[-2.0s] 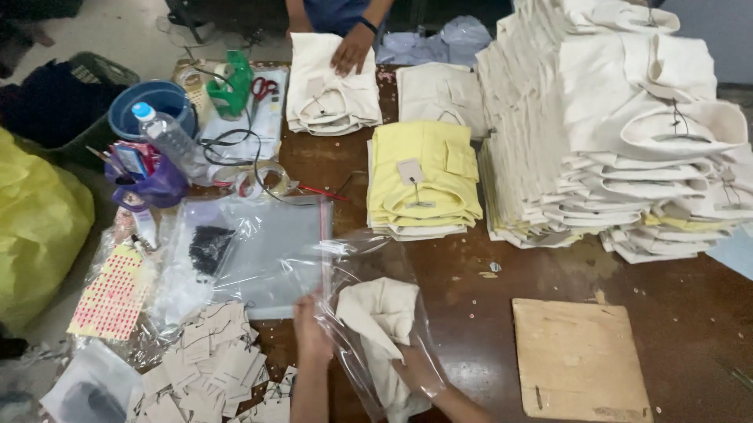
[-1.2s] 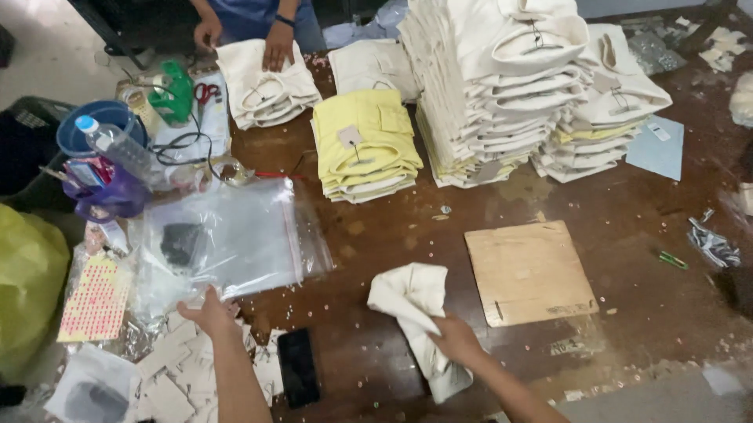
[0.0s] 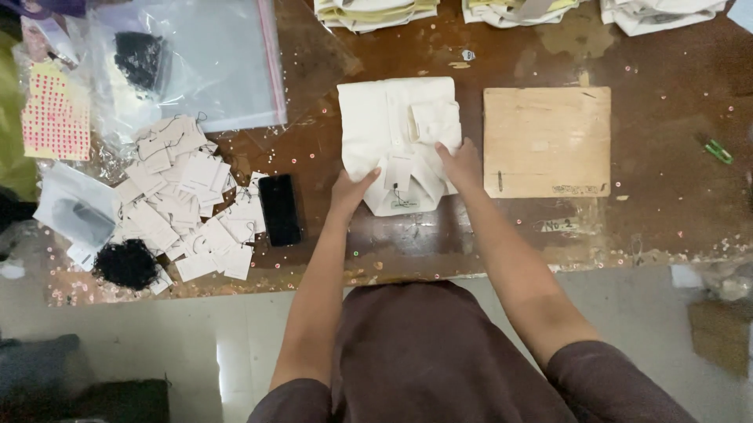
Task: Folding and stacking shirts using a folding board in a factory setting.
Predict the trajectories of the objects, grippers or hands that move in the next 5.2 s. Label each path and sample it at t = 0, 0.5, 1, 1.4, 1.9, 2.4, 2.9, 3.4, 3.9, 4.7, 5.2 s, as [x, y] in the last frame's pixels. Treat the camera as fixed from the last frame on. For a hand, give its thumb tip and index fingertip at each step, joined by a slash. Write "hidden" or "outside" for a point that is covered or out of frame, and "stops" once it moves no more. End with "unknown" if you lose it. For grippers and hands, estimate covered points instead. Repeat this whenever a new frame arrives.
cream collared shirt: [400, 143] [410, 164] outside outside hidden hidden hidden hidden hidden hidden hidden
cream collared shirt: hidden hidden hidden hidden outside outside outside [468, 377] [544, 208] [464, 173] [473, 167]
wooden folding board: [547, 142] [547, 142] [547, 142] [547, 142] [547, 142] [547, 142] [547, 142] [547, 142] [547, 142] [582, 102] [601, 80]
left hand: [383, 167]/[351, 168] [395, 183]/[365, 162] outside [393, 146]/[385, 127] [523, 386]/[545, 390] outside outside [497, 335]/[485, 327] [377, 252]/[378, 262] [411, 104]/[408, 79] [498, 167]/[494, 140]
right hand: [438, 143]/[465, 141] [442, 161]/[447, 160] outside [441, 149]/[449, 133] [506, 397]/[526, 397] outside outside outside [576, 99]/[566, 81] [524, 134]/[533, 112] [595, 137]/[618, 144]

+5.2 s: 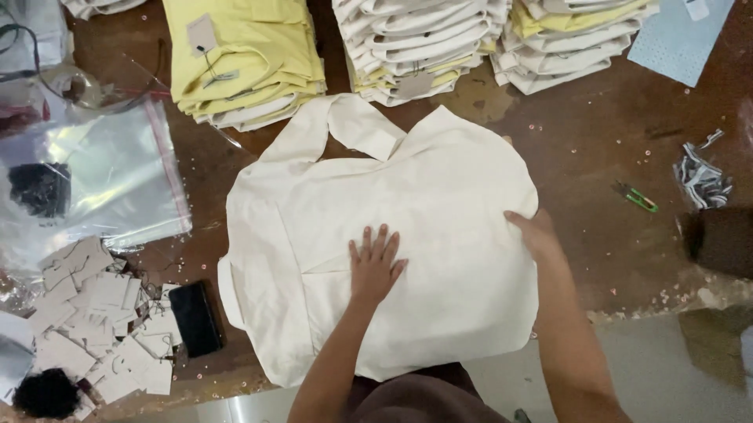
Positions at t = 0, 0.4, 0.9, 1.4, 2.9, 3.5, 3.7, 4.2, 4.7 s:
cream collared shirt: [388, 247] [388, 247] [388, 247] [388, 247] [370, 233] [390, 228] [392, 238] [392, 250] [363, 271]
wooden folding board: [508, 143] [402, 209] [273, 289] [239, 287] stops
left hand: [406, 258]/[398, 230] [338, 291]/[337, 274] [215, 356]/[204, 337] [280, 402]/[265, 388] [273, 343]/[275, 328] [257, 173]/[236, 166] [248, 202]/[239, 202] [275, 287]/[262, 270] [266, 304]/[283, 299]

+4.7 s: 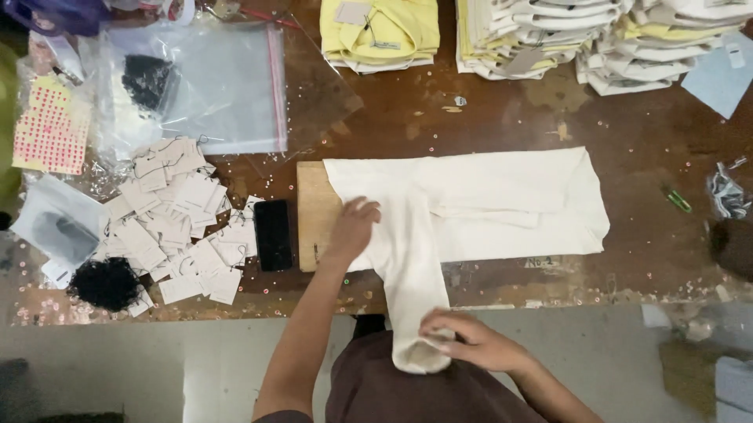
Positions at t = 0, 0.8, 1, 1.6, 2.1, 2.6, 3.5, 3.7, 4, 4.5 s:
cream collared shirt: [459, 209] [460, 208] [464, 206] [461, 205] [444, 213] [413, 212] [371, 203] [391, 217] [388, 224] [396, 218]
wooden folding board: [318, 216] [318, 216] [318, 216] [318, 216] [318, 216] [318, 216] [377, 208] [454, 241] [442, 271] [483, 233]
left hand: [361, 225]/[377, 225] [364, 236]/[356, 218] [429, 231]/[423, 213] [559, 224]/[564, 208] [553, 243]/[541, 234] [528, 255]/[477, 241] [354, 274]/[350, 282] [394, 294]/[397, 288] [392, 285]/[379, 285] [391, 277]/[380, 280]
right hand: [449, 343]/[417, 337] [365, 183]/[366, 164] [415, 181]/[409, 158] [579, 177]/[570, 162] [545, 163]/[532, 166] [487, 208]/[473, 206] [396, 155]/[392, 148] [415, 173]/[402, 165] [445, 218]/[441, 205] [538, 264]/[536, 255]

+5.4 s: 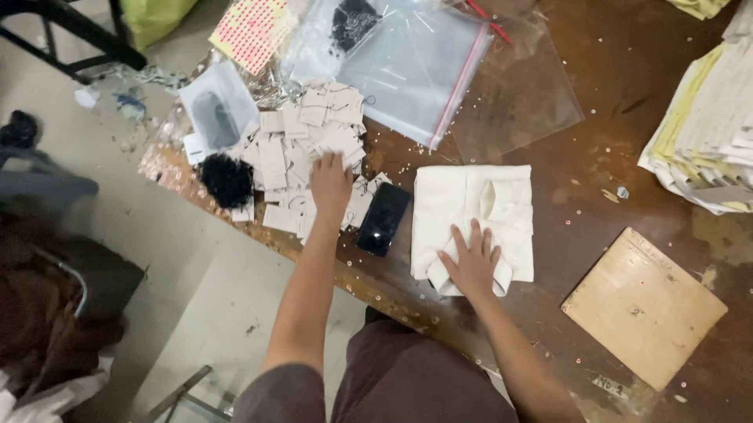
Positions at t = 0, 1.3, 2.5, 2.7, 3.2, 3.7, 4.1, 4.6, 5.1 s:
cream collared shirt: [473, 227] [488, 229] [503, 248] [503, 248] [503, 254] [503, 249] [502, 243] [490, 222] [642, 51]
paper hang tag with black pin: [332, 159] [507, 318] hidden hidden [500, 315] [500, 310] [503, 294] [648, 78] [648, 78]
left hand: [352, 171]/[343, 158] [481, 314]/[483, 297] [489, 275]/[488, 276] [504, 292]/[496, 268] [511, 313]/[522, 289] [513, 309]/[524, 285] [503, 292]/[502, 274] [467, 254]/[434, 244] [601, 67]/[581, 21]
right hand: [441, 254]/[453, 228] [559, 318]/[563, 328] [496, 336]/[495, 325] [509, 323]/[504, 311] [513, 312]/[515, 304] [507, 303]/[507, 297] [499, 309]/[508, 303] [514, 214]/[534, 206] [653, 81]/[680, 80]

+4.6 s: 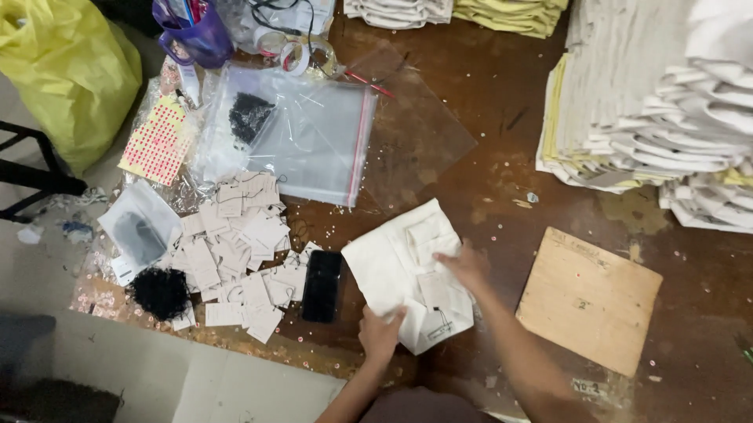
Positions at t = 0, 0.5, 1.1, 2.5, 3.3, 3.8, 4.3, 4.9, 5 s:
cream collared shirt: [409, 273] [485, 105] [476, 99] stops
wooden folding board: [589, 301] [589, 301] [589, 301] [589, 301] [589, 301] [589, 301] [589, 301] [635, 263] [646, 256]
cream collared shirt: hidden hidden hidden outside outside [580, 372] [482, 321] [505, 302] [505, 302]
left hand: [402, 307]/[374, 304] [460, 113]/[432, 79] [474, 368]/[491, 358] outside outside [415, 413]/[420, 418] [442, 297]/[449, 275] [528, 293]/[528, 267] [531, 292]/[529, 266]
right hand: [437, 254]/[455, 240] [514, 106]/[538, 99] [455, 364]/[476, 345] outside outside [562, 246]/[555, 235] [548, 316]/[566, 305] [633, 299]/[642, 307] [638, 297]/[646, 306]

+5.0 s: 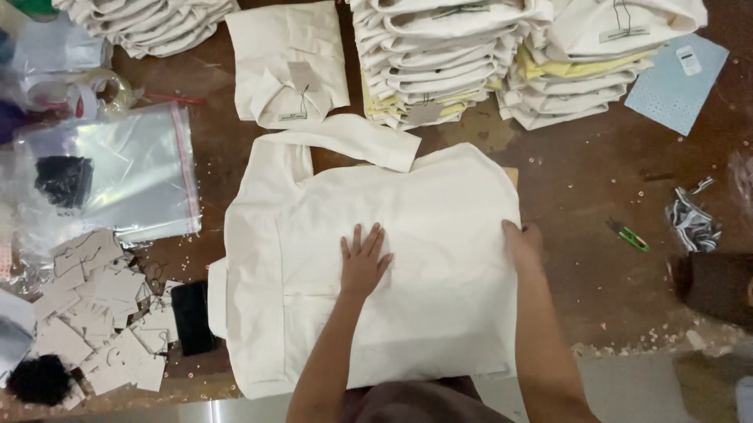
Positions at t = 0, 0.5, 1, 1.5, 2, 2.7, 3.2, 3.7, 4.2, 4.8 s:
wooden folding board: [511, 179] [621, 221] [270, 303] [271, 281] stops
cream collared shirt: [371, 270] [371, 270] [371, 270] [371, 270] [389, 280] [391, 255] [363, 267] [380, 249] [387, 252] [388, 282]
left hand: [392, 258]/[384, 233] [327, 283]/[324, 265] [199, 356]/[192, 341] [276, 397]/[267, 380] [236, 378]/[218, 353] [174, 360]/[163, 352] [192, 380]/[206, 383] [269, 323]/[267, 308] [268, 185]/[243, 174] [256, 307]/[257, 297]
right hand: [503, 225]/[520, 229] [678, 250]/[682, 255] [312, 313]/[330, 294] [456, 392]/[447, 383] [475, 370]/[483, 360] [331, 393]/[330, 383] [263, 353]/[252, 332] [478, 295]/[472, 277] [436, 164]/[436, 142] [397, 237]/[387, 212]

